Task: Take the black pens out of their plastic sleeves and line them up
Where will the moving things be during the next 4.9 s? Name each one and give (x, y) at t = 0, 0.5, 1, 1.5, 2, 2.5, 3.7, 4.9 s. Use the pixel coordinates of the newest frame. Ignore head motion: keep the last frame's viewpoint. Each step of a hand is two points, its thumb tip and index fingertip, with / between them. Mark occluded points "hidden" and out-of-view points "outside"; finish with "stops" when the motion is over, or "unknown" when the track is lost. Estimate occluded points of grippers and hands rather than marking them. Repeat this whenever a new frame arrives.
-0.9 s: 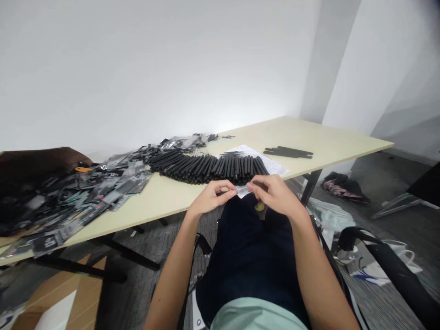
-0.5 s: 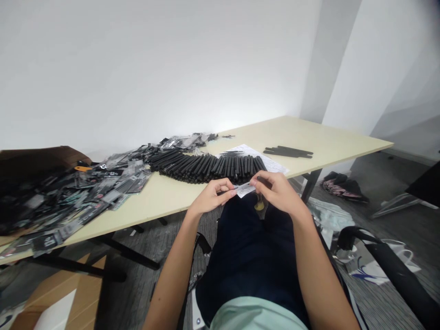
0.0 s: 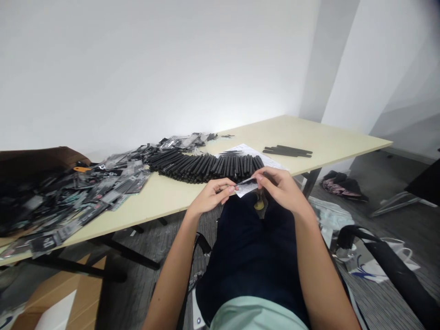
clear plastic sleeve: (241, 186) (240, 185) (237, 186) (236, 186) (232, 186) (228, 189) hidden (224, 193)
thin black pen insert: (247, 181) (245, 181) (242, 182) (241, 180) (249, 178) (250, 139) (234, 150) hidden
black pen barrel: hidden (264, 174) (260, 173) (262, 174) (281, 172) (277, 134) hidden (281, 163)
left hand: (237, 189)/(238, 191) (235, 189)/(238, 194) (235, 190)/(235, 197) (234, 188)/(235, 191) (234, 187)/(233, 192) (228, 190)/(232, 197) (228, 198)/(226, 200) (234, 196)/(231, 199)
right hand: (256, 176)/(253, 179) (255, 172)/(248, 178) (252, 170)/(247, 179) (252, 171)/(247, 177) (266, 171)/(268, 177) (265, 134)/(267, 142) (242, 151)/(241, 152) (263, 155)/(262, 164)

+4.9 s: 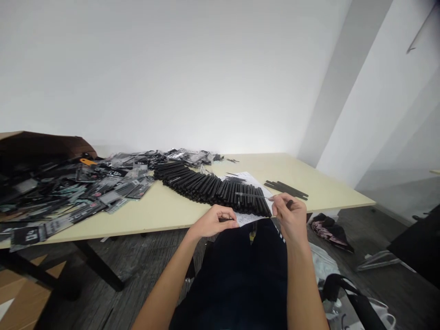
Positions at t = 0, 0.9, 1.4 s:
clear plastic sleeve: (230, 219) (248, 215) (249, 216)
black pen barrel: (289, 204) (282, 209) (280, 211)
right hand: (274, 194)/(270, 200) (269, 201)/(268, 206) (266, 204)/(264, 209)

